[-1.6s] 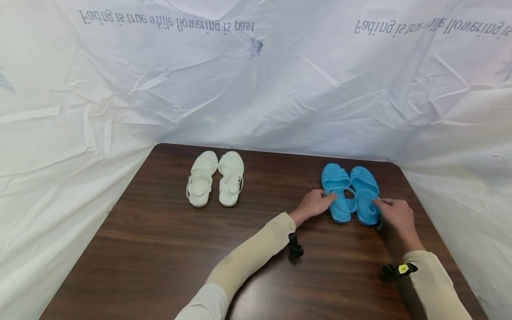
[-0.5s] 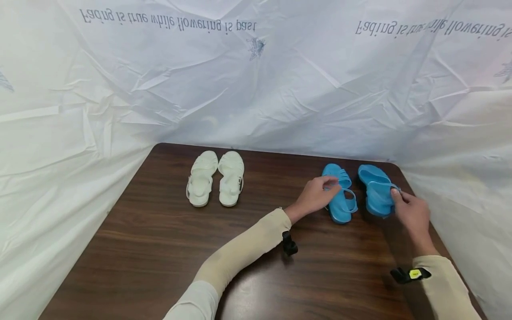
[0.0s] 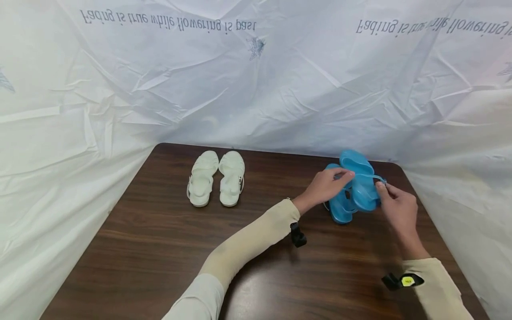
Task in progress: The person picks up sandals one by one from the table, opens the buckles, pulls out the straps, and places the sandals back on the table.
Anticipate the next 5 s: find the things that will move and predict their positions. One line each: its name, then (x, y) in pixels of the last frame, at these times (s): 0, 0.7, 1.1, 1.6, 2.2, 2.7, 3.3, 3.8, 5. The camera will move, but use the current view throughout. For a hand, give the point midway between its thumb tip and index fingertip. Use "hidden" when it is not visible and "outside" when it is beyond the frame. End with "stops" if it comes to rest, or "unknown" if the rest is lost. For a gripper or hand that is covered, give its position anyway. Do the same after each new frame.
blue plastic sandal: (361, 180) (334, 181) (312, 184) (289, 196) (277, 216) (272, 221) stops
left hand: (356, 173) (336, 180) (313, 188) (289, 200) (276, 218) (271, 223) (279, 220) (287, 231) (284, 234)
right hand: (388, 183) (353, 187) (330, 194) (303, 206) (290, 223) (285, 230) (285, 233) (288, 238) (285, 232)

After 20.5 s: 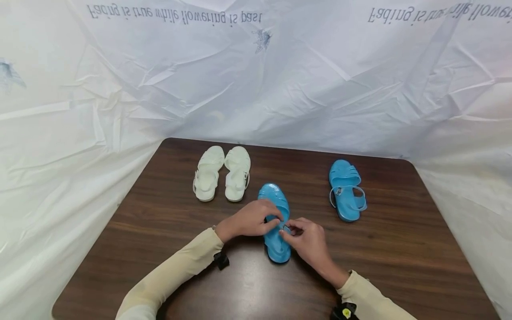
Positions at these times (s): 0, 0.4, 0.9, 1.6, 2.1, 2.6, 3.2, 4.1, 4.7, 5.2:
left hand: (283, 225) (282, 230) (280, 225) (283, 228) (281, 227) (281, 227) (284, 227) (283, 224) (281, 221) (281, 215)

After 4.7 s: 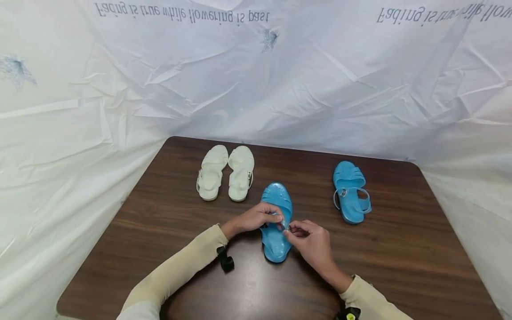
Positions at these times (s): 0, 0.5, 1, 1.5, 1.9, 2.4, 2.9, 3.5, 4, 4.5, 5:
blue plastic sandal: (276, 222) (276, 223) (276, 223) (276, 223) (277, 223) (277, 222) (276, 223) (278, 224) (283, 218) (302, 200) (326, 187)
left hand: (285, 222) (284, 215) (287, 216) (288, 211) (271, 214) (267, 225) (273, 227) (273, 228) (278, 223) (296, 207) (322, 191)
right hand: (289, 231) (288, 230) (290, 221) (299, 228) (305, 244) (302, 235) (285, 236) (291, 234) (298, 229) (316, 215) (346, 197)

